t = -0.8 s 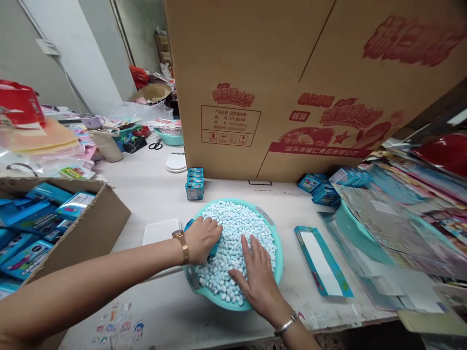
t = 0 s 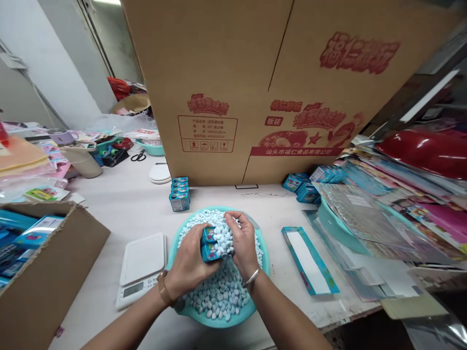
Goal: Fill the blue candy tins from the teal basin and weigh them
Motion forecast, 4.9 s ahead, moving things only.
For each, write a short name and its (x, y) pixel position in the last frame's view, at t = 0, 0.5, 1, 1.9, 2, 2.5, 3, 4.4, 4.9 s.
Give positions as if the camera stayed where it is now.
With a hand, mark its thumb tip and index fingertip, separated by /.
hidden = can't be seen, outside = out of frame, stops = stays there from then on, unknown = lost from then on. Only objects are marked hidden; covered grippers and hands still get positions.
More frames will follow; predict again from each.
blue candy tin: (209, 235) (206, 236) (207, 235) (209, 247) (213, 245) (205, 230) (201, 233) (211, 250) (208, 230)
blue candy tin: (212, 252) (208, 251) (207, 251) (209, 259) (212, 258) (207, 245) (203, 249) (209, 262) (210, 244)
left hand: (218, 258)/(212, 226) (211, 258)/(206, 227) (209, 257)/(206, 227) (202, 262)/(210, 243) (207, 261)/(214, 244) (215, 250)/(203, 221) (209, 254)/(199, 224) (201, 261)/(210, 246) (216, 248)/(206, 221)
right hand: (228, 215)/(226, 216) (215, 216)/(215, 220) (215, 218)/(211, 225) (217, 244)/(219, 229) (219, 236)/(219, 229) (220, 211)/(220, 213) (210, 216)/(211, 218) (217, 234)/(219, 230) (226, 208)/(225, 213)

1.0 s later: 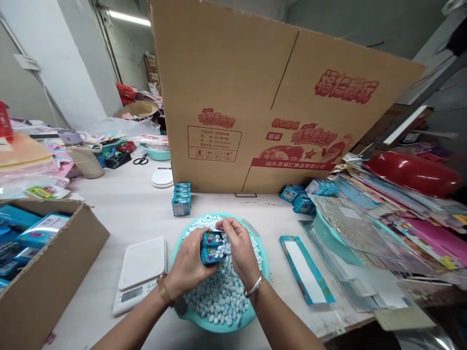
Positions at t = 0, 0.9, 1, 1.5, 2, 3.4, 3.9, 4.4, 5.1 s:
blue candy tin: (212, 239) (213, 252) (216, 250) (211, 234) (207, 237) (214, 255) (213, 235) (210, 235) (209, 237)
blue candy tin: (212, 255) (213, 264) (216, 263) (212, 249) (209, 253) (213, 267) (215, 248) (212, 249) (210, 253)
left hand: (214, 261)/(212, 231) (206, 267)/(214, 248) (210, 266)/(218, 249) (220, 254)/(209, 226) (215, 258)/(205, 228) (205, 266)/(213, 251) (220, 253)/(211, 226) (216, 254)/(208, 226) (218, 263)/(205, 231)
right hand: (223, 222)/(218, 228) (221, 249)/(222, 235) (223, 241)/(222, 235) (227, 216)/(227, 218) (218, 220)/(218, 223) (221, 240)/(222, 237) (231, 214)/(230, 218) (221, 215)/(220, 221) (228, 220)/(216, 217)

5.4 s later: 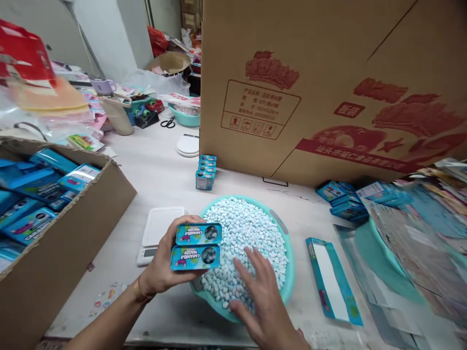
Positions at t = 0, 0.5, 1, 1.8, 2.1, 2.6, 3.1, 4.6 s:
blue candy tin: (198, 233) (211, 231) (233, 227) (237, 229) (234, 230) (201, 235) (147, 235) (159, 218)
blue candy tin: (196, 258) (209, 251) (234, 243) (237, 247) (233, 249) (193, 261) (139, 257) (155, 303)
left hand: (204, 267)/(197, 224) (211, 260)/(209, 221) (235, 249)/(239, 224) (239, 255)/(234, 219) (235, 260)/(230, 220) (198, 281)/(198, 223) (141, 276)/(139, 226) (158, 314)/(166, 283)
right hand: (236, 292)/(235, 259) (236, 240)/(231, 234) (268, 211)/(265, 210) (269, 213)/(267, 212) (268, 212)/(266, 213) (254, 239)/(250, 230) (253, 236)/(256, 231) (234, 244)/(238, 238)

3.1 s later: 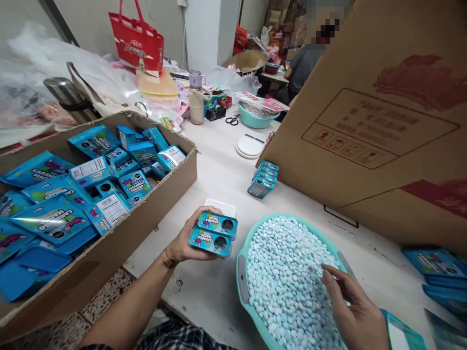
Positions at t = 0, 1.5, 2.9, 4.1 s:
blue candy tin: (217, 225) (221, 210) (246, 214) (231, 210)
blue candy tin: (210, 242) (207, 287) stops
left hand: (214, 263)/(217, 215) (210, 300)/(221, 276) (247, 223)/(253, 211) (230, 218)/(228, 203)
right hand: (324, 277)/(323, 270) (296, 272)/(297, 265) (339, 266)/(325, 259) (322, 257)/(326, 254)

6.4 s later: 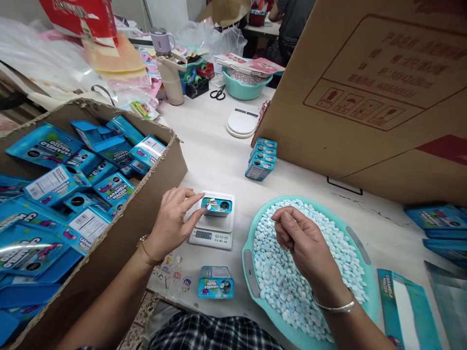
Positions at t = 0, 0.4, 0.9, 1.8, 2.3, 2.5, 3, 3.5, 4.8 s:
blue candy tin: (217, 207) (217, 207) (221, 208) (259, 183) (262, 179) stops
blue candy tin: (216, 284) (216, 284) (216, 284) (216, 284) (216, 284) (216, 284) (206, 256) (214, 202) (219, 201)
left hand: (202, 209)/(207, 195) (209, 204)/(213, 202) (227, 208)/(230, 194) (250, 191)/(257, 194) (253, 185)/(258, 177) (229, 281)/(237, 233) (206, 262)/(210, 247) (209, 215)/(194, 176) (231, 210)/(229, 194)
right hand: (282, 212)/(273, 221) (273, 213)/(264, 220) (308, 226)/(294, 232) (366, 248)/(343, 253) (382, 271)/(361, 272) (389, 286)/(369, 287) (275, 279)/(277, 255) (328, 252)/(320, 249) (258, 162)/(251, 174)

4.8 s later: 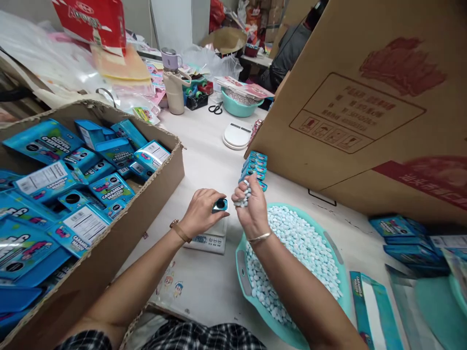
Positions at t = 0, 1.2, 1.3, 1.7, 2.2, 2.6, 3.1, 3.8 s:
blue candy tin: (217, 205) (216, 205) (216, 205) (214, 206) (310, 247) (318, 260) (307, 246) (214, 209)
left hand: (228, 213)/(227, 199) (189, 216)/(191, 202) (194, 214)/(196, 199) (212, 214)/(207, 197) (301, 251)/(328, 240) (311, 261)/(333, 254) (305, 254)/(323, 243) (211, 214)/(208, 201)
right hand: (255, 171)/(248, 181) (316, 251)/(313, 261) (306, 254)/(304, 260) (288, 265)/(283, 251) (322, 240)/(310, 234) (315, 241)/(312, 239) (306, 237)/(306, 234) (294, 226)/(290, 222)

